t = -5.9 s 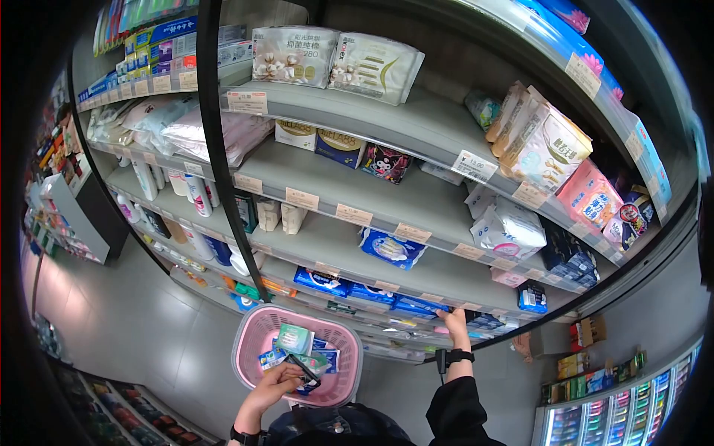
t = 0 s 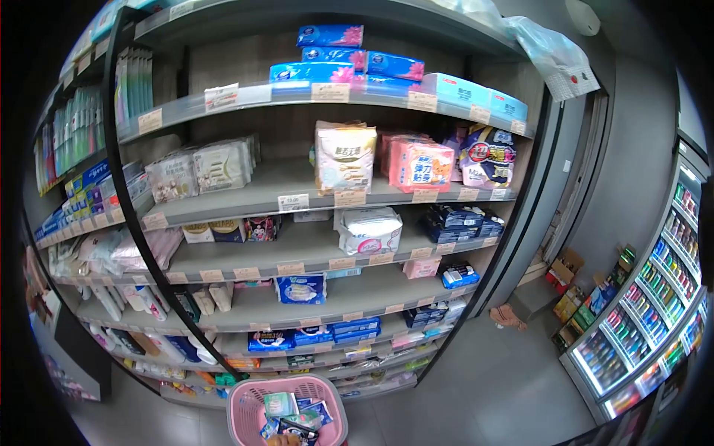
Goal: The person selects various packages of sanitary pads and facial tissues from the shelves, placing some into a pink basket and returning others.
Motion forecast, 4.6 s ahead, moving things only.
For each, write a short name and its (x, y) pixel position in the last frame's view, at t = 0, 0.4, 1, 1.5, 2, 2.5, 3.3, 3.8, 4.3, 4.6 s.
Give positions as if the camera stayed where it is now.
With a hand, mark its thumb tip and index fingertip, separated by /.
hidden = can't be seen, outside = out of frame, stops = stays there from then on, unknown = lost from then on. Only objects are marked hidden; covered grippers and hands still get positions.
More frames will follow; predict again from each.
green sanitary pad pack: (280, 404) (280, 404) (280, 404) (280, 404) (280, 404) (285, 402) (304, 390) (347, 404) (353, 408) (354, 407)

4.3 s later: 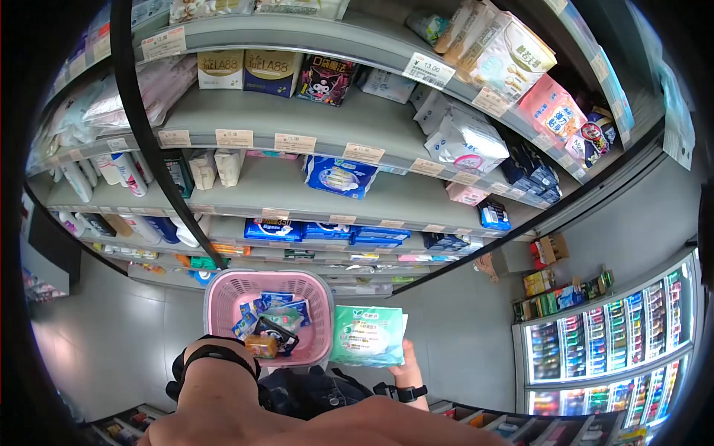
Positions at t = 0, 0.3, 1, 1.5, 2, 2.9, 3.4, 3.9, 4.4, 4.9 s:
green sanitary pad pack: (368, 336) (369, 334) (369, 335) (376, 328) (346, 334) (273, 198) (286, 183) (281, 167) stops
right hand: (402, 341)/(377, 325) (402, 340)/(378, 324) (403, 341)/(378, 324) (389, 347)/(398, 307) (375, 352)/(394, 311) (404, 364)/(412, 346) (401, 370)/(407, 355) (410, 366)/(414, 351) (584, 426)/(589, 436) (577, 417)/(585, 415)

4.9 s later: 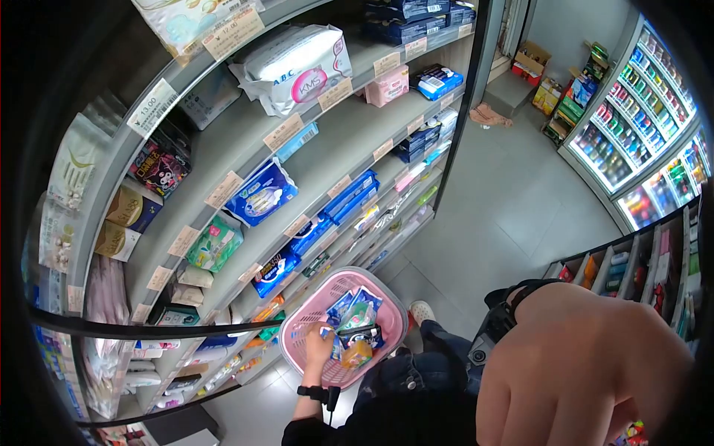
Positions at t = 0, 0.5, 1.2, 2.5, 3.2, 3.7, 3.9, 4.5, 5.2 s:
green sanitary pad pack: (358, 316) (358, 316) (347, 314) (364, 327) (227, 254) (230, 250) (229, 252) (217, 264) (217, 264)
black and blue Kotex pack: (360, 337) (360, 337) (360, 337) (360, 337) (360, 337) (360, 337) (360, 337) (360, 337) (361, 318)
left hand: (330, 332)/(325, 327) (360, 334)/(363, 314) (343, 323)/(343, 324) (369, 354)/(337, 311) (221, 285)/(195, 245) (232, 271)/(208, 232) (229, 274)/(206, 235) (258, 316)/(239, 305) (369, 335)/(363, 307)

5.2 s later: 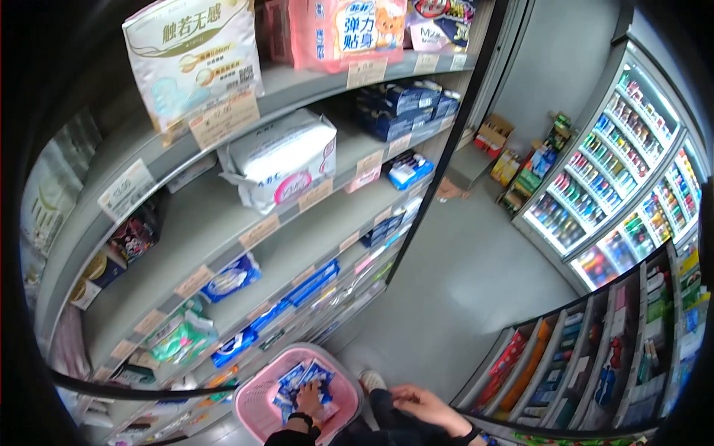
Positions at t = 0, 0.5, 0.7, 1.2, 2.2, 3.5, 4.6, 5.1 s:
black and blue Kotex pack: (316, 391) (309, 400) (305, 402) (328, 408) (242, 363) (232, 370) (233, 367) (224, 352)
left hand: (323, 407)/(318, 381) (319, 401)/(322, 391) (316, 403)/(314, 389) (333, 421)/(323, 394) (228, 379)/(217, 370) (220, 386)/(214, 382) (219, 382)/(214, 381) (206, 362)/(200, 361)
right hand: (396, 404)/(390, 391) (394, 409)/(388, 397) (387, 411)/(381, 399) (350, 424)/(348, 393) outside unknown

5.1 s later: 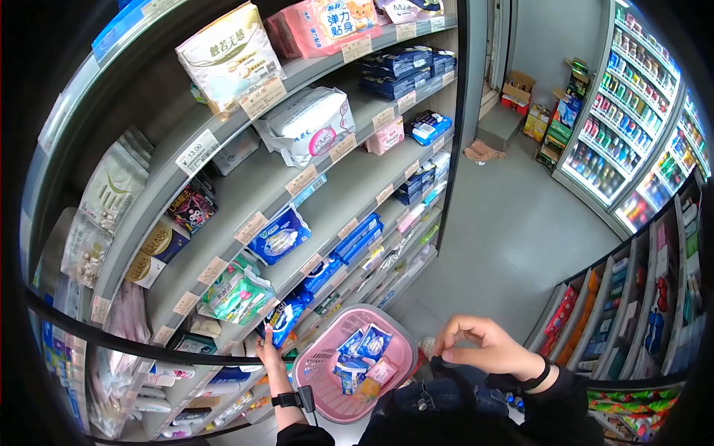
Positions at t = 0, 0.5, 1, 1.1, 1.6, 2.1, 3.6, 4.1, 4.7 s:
black and blue Kotex pack: (282, 319) (292, 305) (286, 310) stops
blue square pad pack with white edges: (374, 342) (374, 342) (374, 342) (374, 342) (374, 342) (374, 342) (374, 342) (347, 349) (364, 385)
left hand: (265, 328)/(260, 331) (272, 312)/(258, 307) (328, 276)/(307, 263) (334, 268)/(311, 255) (344, 283)/(327, 257) (370, 361)/(362, 356) (381, 352)/(374, 352) (361, 359)/(361, 362) (344, 390)/(347, 381)
right hand: (447, 361)/(446, 353) (446, 353)/(443, 349) (448, 352)/(444, 348) (451, 352)/(447, 347) (450, 347)/(446, 343) (451, 341)/(445, 339) (468, 310)/(460, 310) (434, 347)/(426, 348) (403, 387)/(394, 374)

